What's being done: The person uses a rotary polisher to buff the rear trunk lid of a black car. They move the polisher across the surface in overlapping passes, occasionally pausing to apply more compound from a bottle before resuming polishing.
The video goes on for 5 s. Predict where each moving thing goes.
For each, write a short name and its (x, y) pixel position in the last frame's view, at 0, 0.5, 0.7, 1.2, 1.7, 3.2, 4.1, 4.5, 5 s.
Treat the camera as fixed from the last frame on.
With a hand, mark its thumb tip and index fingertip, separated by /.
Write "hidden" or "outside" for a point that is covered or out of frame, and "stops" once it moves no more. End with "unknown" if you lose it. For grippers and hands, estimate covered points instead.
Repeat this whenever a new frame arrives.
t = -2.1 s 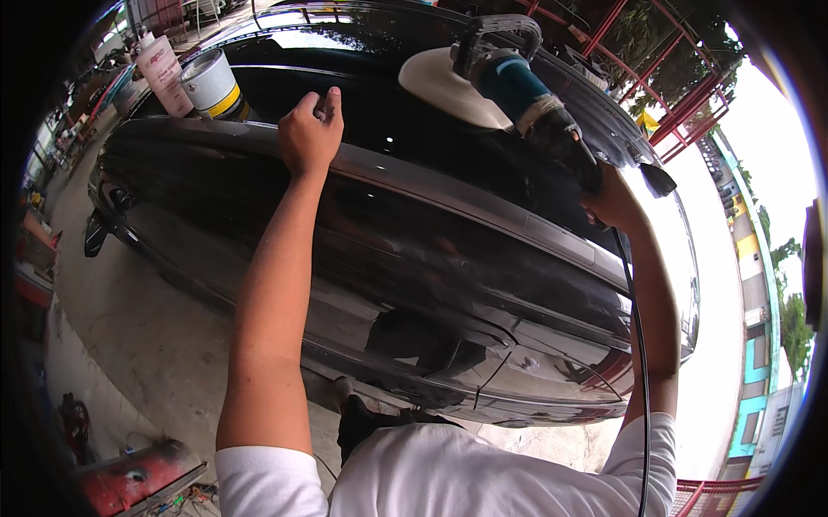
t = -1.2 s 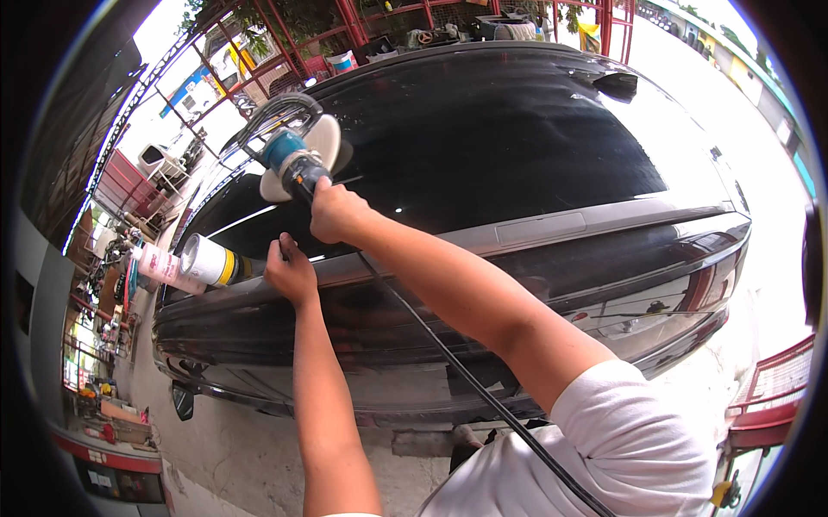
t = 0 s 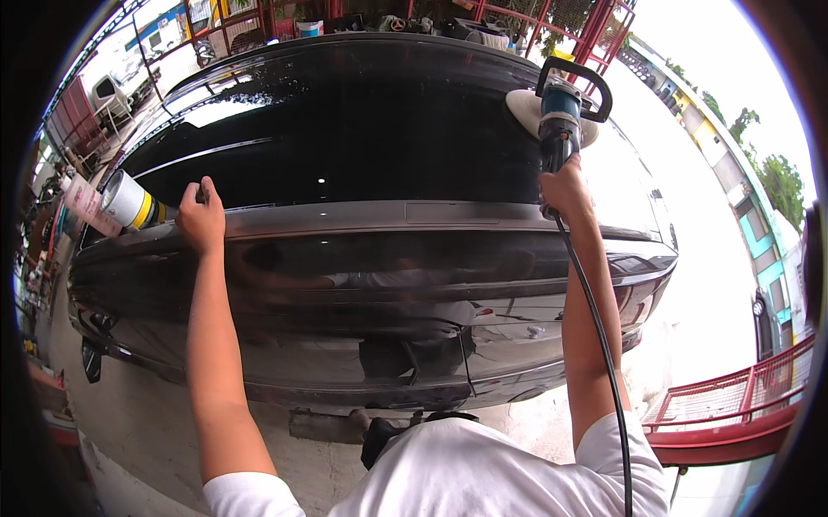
teal rotary polisher with white pad: (560, 119) (473, 96) (364, 91) (187, 122) (237, 100) (370, 52) (251, 89) (381, 59) (503, 60)
left hand: (204, 176)/(203, 196) (218, 173)/(216, 189) (223, 171)/(221, 190) (203, 173)/(203, 177) (210, 172)/(212, 181) (230, 177)/(221, 188) (219, 177)/(214, 187) stops
right hand: (546, 177)/(573, 161) (493, 171)/(508, 152) (401, 167)/(414, 140) (214, 169)/(229, 147) (270, 156)/(289, 132) (382, 103)/(402, 80) (272, 153)/(296, 129) (389, 119)/(413, 103) (492, 94)/(501, 93)

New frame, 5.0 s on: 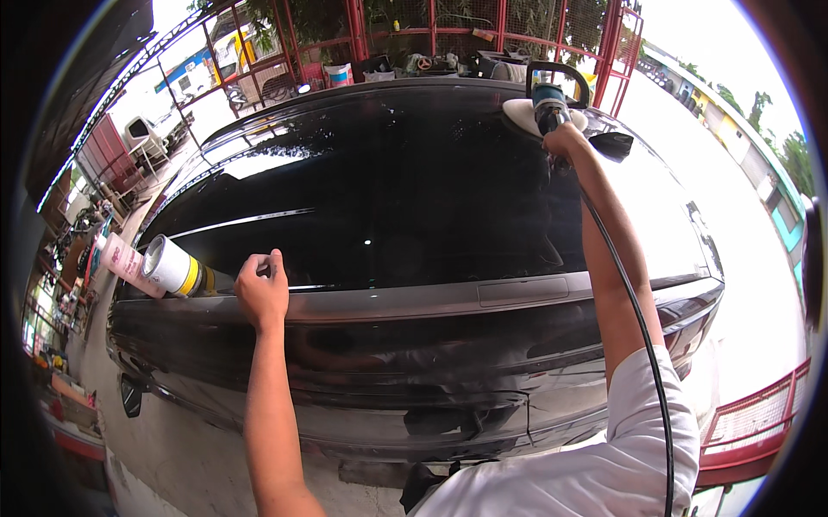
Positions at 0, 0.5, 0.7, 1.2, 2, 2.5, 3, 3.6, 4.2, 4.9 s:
teal rotary polisher with white pad: (550, 107) (441, 92) (371, 100) (264, 120) (369, 84) (453, 76) (543, 86) (496, 79) (357, 84) (323, 89)
left hand: (275, 252)/(271, 265) (268, 252)/(264, 267) (270, 255)/(265, 267) (279, 257)/(277, 260) (292, 263)/(287, 273) (277, 262)/(273, 275) (267, 262)/(268, 281) (293, 262)/(282, 250) (364, 204)/(354, 185) (359, 202)/(351, 178)
right hand: (543, 146)/(551, 142) (437, 135)/(458, 113) (369, 144)/(389, 120) (283, 145)/(291, 138) (373, 115)/(387, 94) (465, 114)/(475, 90) (546, 114)/(558, 98) (502, 107)/(516, 78) (394, 104)/(390, 76) (333, 113)/(337, 88)

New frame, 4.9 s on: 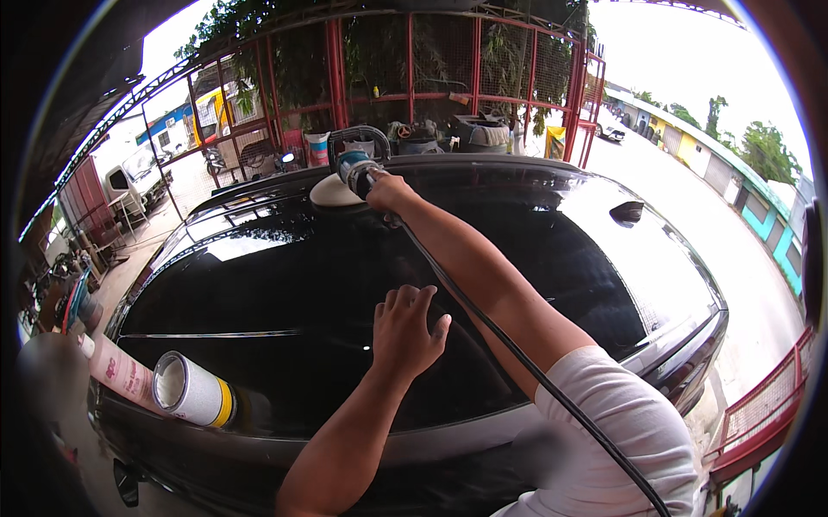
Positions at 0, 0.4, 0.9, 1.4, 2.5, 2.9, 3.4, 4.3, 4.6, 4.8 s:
teal rotary polisher with white pad: (356, 169) (370, 156) (384, 157) (476, 148) (335, 178) (406, 155) (535, 157) (453, 158) (528, 157) (569, 159)
left hand: (441, 318)/(429, 290) (441, 330)/(429, 304) (433, 338)/(425, 313) (432, 335)/(422, 312) (462, 340)/(449, 312) (442, 322)/(418, 292) (466, 330)/(433, 290) unknown
right hand: (370, 200)/(369, 168) (388, 163)/(389, 153) (415, 153)/(425, 154) (509, 150)/(516, 154) (365, 167)/(373, 160) (437, 159)/(444, 145) (557, 168)/(562, 165) (493, 158)/(498, 160) (560, 161)/(561, 159) (597, 164)/(603, 170)

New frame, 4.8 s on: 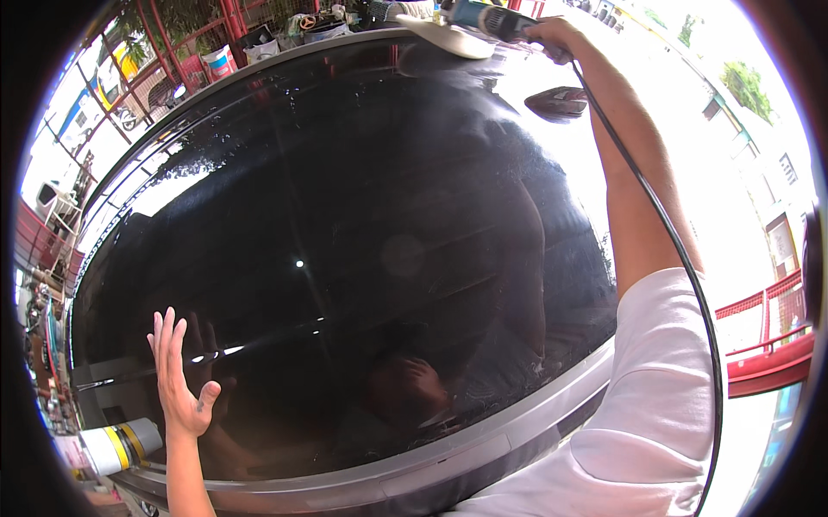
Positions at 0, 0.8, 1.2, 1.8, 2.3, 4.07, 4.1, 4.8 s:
teal rotary polisher with white pad: (468, 22) (433, 19) (267, 62) (379, 25) (509, 31) (339, 40) (354, 33) (546, 47)
right hand: (518, 28)/(529, 37) (492, 19)/(503, 26) (327, 37)/(339, 32) (443, 27)/(449, 29) (551, 49)/(557, 56) (308, 91)/(320, 94) (322, 84)/(332, 88) (495, 56)/(498, 66)

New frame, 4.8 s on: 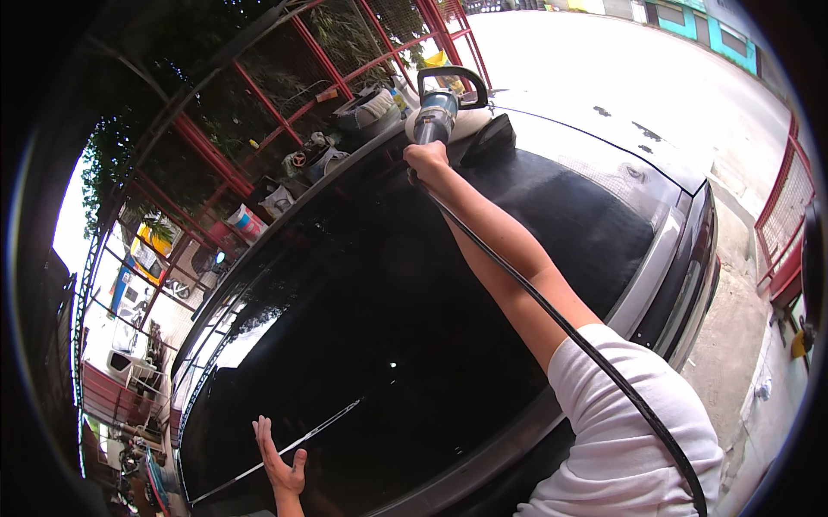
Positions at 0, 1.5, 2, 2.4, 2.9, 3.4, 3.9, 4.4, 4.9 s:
teal rotary polisher with white pad: (440, 114) (409, 139) (415, 130) (416, 138) (360, 190) (395, 202) (432, 184) (411, 183) (390, 187)
right hand: (410, 152)/(420, 154) (362, 198)/(396, 181) (383, 180)/(400, 171) (371, 209)/(398, 193) (346, 263)/(366, 236) (368, 305)/(394, 267) (379, 299)/(417, 265) (380, 273)/(414, 242) (378, 266)/(405, 245)

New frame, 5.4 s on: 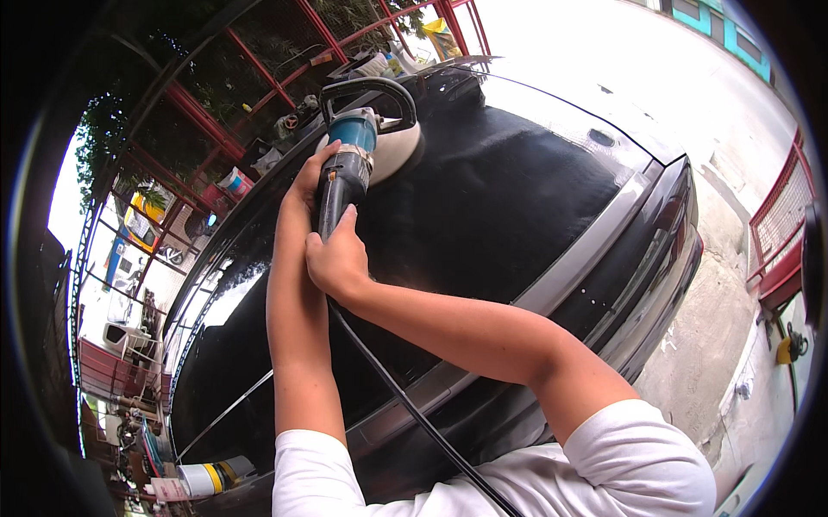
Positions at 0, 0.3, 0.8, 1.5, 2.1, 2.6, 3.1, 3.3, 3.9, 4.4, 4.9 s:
teal rotary polisher with white pad: (352, 146) (341, 142) (364, 132) (340, 142) (233, 259) (232, 256) (324, 125) (375, 81) (371, 83) (250, 196) (230, 232)
left hand: (339, 140)/(357, 159) (335, 132)/(346, 150) (352, 128)/(362, 149) (342, 132)/(352, 152) (240, 237)/(240, 250) (264, 271)/(244, 273) (312, 299)/(279, 277) (321, 298)/(289, 273) (330, 295)/(309, 275) (333, 306)/(329, 304) (317, 339)/(307, 325)
right hand: (312, 238)/(356, 209) (323, 214)/(353, 192) (322, 219)/(360, 198) (320, 223)/(355, 201) (276, 306)/(281, 298) (282, 268)/(288, 250) (345, 133)/(352, 139) (384, 89)/(391, 95) (374, 106)/(383, 109) (276, 209)/(285, 209) (272, 242)/(274, 231)

